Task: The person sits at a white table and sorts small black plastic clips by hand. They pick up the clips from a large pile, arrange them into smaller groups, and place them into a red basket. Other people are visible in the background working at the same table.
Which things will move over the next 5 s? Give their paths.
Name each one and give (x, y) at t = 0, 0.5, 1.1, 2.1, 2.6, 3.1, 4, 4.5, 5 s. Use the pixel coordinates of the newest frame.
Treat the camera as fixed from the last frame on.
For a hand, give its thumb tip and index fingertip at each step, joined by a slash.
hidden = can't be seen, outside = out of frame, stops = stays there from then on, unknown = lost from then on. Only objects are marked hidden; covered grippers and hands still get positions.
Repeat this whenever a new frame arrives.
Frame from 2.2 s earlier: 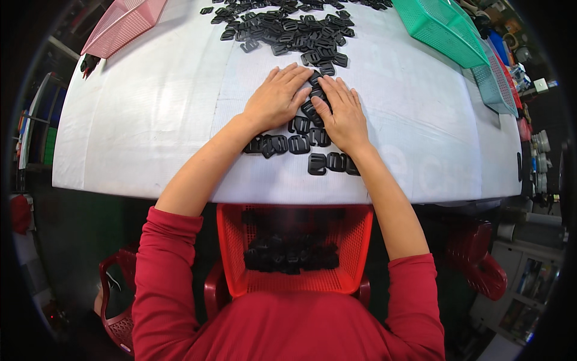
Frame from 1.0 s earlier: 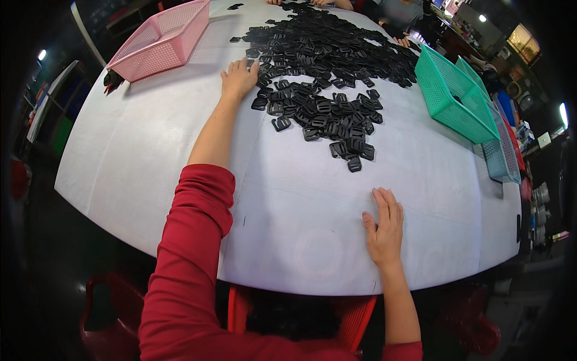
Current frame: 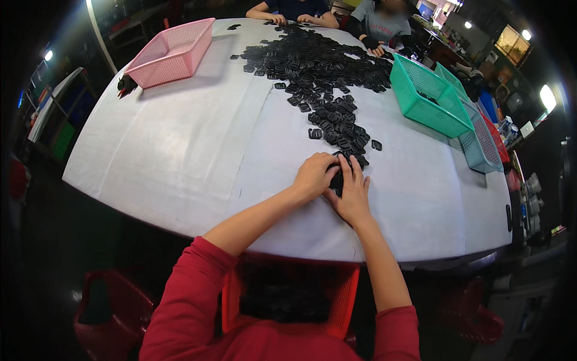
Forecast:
bunch of black plastic clips: (337, 173) (332, 172) (320, 180) (316, 187) (319, 186) (310, 186) (321, 189) (315, 190) (321, 194)
left hand: (334, 165)/(334, 160) (328, 191)/(324, 182) (300, 181)/(308, 166) (270, 180)/(277, 168) (280, 192)/(280, 183) (274, 173)/(272, 176) (329, 199)/(335, 189) (323, 188)/(324, 179) (343, 177)/(345, 168)
right hand: (320, 191)/(341, 156) (342, 183)/(348, 170) (323, 187)/(325, 175) (314, 157)/(315, 153) (312, 175)/(315, 164) (316, 163)/(315, 154) (359, 215)/(362, 204) (342, 187)/(342, 180) (375, 185)/(374, 180)

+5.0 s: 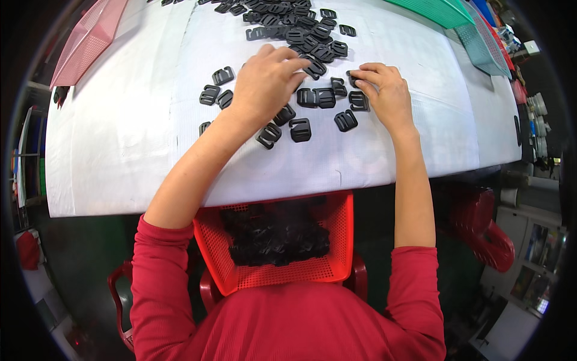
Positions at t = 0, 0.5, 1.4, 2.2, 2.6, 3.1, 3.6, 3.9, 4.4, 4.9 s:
bunch of black plastic clips: (293, 104) (289, 105) (282, 109) hidden hidden hidden hidden hidden hidden hidden
bunch of black plastic clips: hidden hidden hidden (308, 41) (306, 43) (282, 78) (268, 91) (274, 87) (271, 84) (278, 85)
left hand: (306, 78)/(307, 65) (348, 84)/(333, 78) (278, 94)/(277, 64) (264, 188)/(270, 167) (272, 35)/(259, 18) (253, 79)/(256, 74) (236, 77)/(242, 70) (250, 89)/(257, 72) (238, 72)/(242, 63) (257, 100)/(263, 98)
right hand: (356, 81)/(353, 74) (361, 110)/(360, 98) (296, 115)/(311, 84) (300, 197)/(302, 165) (332, 24)/(341, 15) (311, 43)/(300, 42) (333, 71)/(331, 59) (341, 72)/(342, 51) (326, 86)/(316, 75) (317, 91)/(323, 81)

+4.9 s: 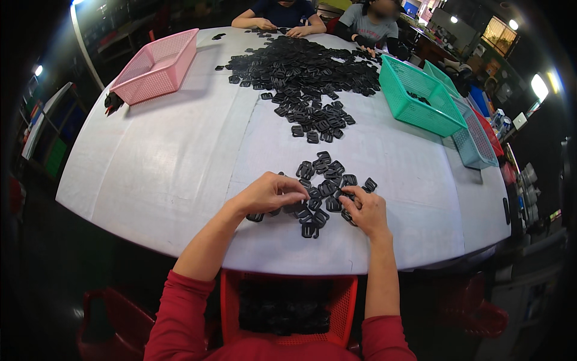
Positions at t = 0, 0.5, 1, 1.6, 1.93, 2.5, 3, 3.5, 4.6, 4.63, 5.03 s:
bunch of black plastic clips: (319, 191) (318, 193) (318, 193) (318, 193) (318, 193) (318, 193) (318, 193) (318, 193) (311, 193) (311, 193) (305, 195)
left hand: (300, 198)/(303, 197) (372, 266)/(381, 250) (417, 301)/(411, 280) (415, 301)/(414, 286) (408, 300)/(407, 287) (409, 301)/(410, 286) (396, 302)/(410, 279) (200, 304)/(207, 310) (280, 182)/(282, 172) (284, 180)/(285, 169) (278, 177)/(280, 175)
right hand: (342, 198)/(346, 191) (451, 166)/(443, 161) (463, 191)/(454, 186) (463, 199)/(455, 192) (463, 201)/(455, 193) (464, 203)/(457, 193) (465, 202)/(457, 191) (446, 182)/(443, 178) (329, 203)/(327, 198) (333, 201)/(332, 196) (309, 175)/(308, 170)

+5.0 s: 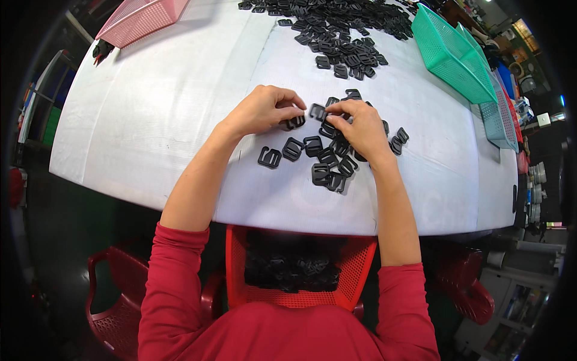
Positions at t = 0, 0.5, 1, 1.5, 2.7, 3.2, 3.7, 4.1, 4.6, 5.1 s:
bunch of black plastic clips: (330, 140) (332, 140) (339, 142) (326, 143) (338, 144) (345, 143) (346, 147) (342, 148) (333, 151) (335, 147)
left hand: (298, 115)/(300, 113) (305, 115)/(312, 103) (322, 126)/(327, 117) (289, 98)/(291, 92) (298, 122)/(302, 119) (313, 175)/(318, 170) (322, 165)/(330, 153) (327, 149)/(332, 143) (325, 129)/(326, 122) (322, 119)/(326, 108)
right hand: (334, 117)/(334, 111) (336, 143)/(339, 131) (353, 111)/(358, 101) (342, 110)/(342, 101) (266, 175)/(271, 166) (335, 197)/(338, 182) (348, 175)/(349, 163) (351, 175)/(352, 167) (353, 136)/(353, 129) (369, 102)/(366, 96)

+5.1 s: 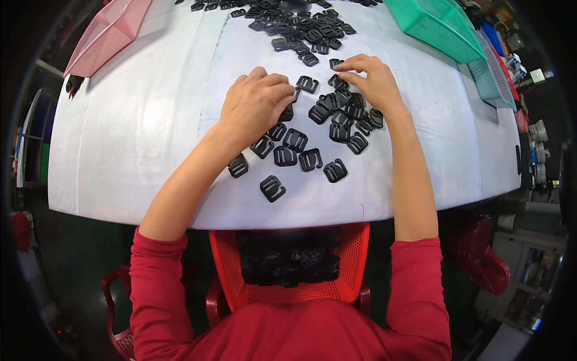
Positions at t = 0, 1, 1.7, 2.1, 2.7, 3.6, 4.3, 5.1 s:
bunch of black plastic clips: (308, 131) (316, 121) (318, 123) (306, 126) (295, 128) (300, 131) (308, 200) hidden
left hand: (288, 103)/(291, 91) (312, 113)/(316, 99) (315, 99)/(316, 90) (252, 88)/(259, 84) (249, 95)/(256, 85) (274, 104)/(275, 79) (296, 200)/(306, 175) (328, 93)/(327, 75)
right hand: (341, 75)/(337, 70) (324, 111)/(327, 95) (395, 106)/(394, 102) (327, 155)/(329, 142) (306, 157)/(310, 142) (318, 146)/(334, 109) (310, 222)/(315, 189) (356, 100)/(358, 95)

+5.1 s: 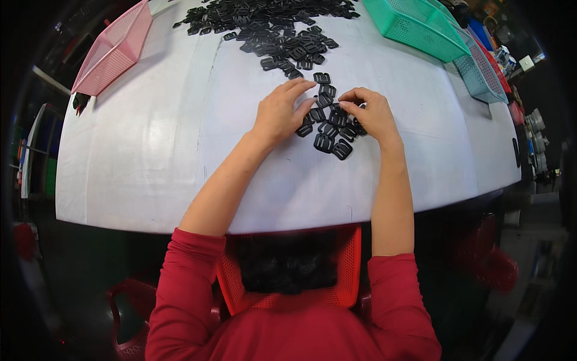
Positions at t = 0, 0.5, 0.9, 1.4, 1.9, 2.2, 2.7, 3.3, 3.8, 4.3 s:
bunch of black plastic clips: (330, 119) (332, 122) (334, 128) (332, 129) (340, 131) (335, 131) (313, 135) (318, 161) hidden hidden
left hand: (313, 105)/(312, 88) (303, 87)/(301, 85) (300, 121)/(306, 112) (297, 117)/(304, 106) (323, 162)/(339, 141) (314, 133)/(325, 119) (248, 73)/(261, 71) (308, 148)/(316, 128) (256, 181)/(266, 158) (281, 48)/(270, 39)
right hand: (341, 109)/(343, 104) (363, 131)/(363, 122) (362, 136)/(365, 127) (370, 122)/(370, 111) (373, 101)/(377, 88) (350, 107)/(349, 90) (330, 109)/(317, 98) (318, 156)/(325, 128) (329, 188)/(326, 164) (302, 42)/(308, 33)

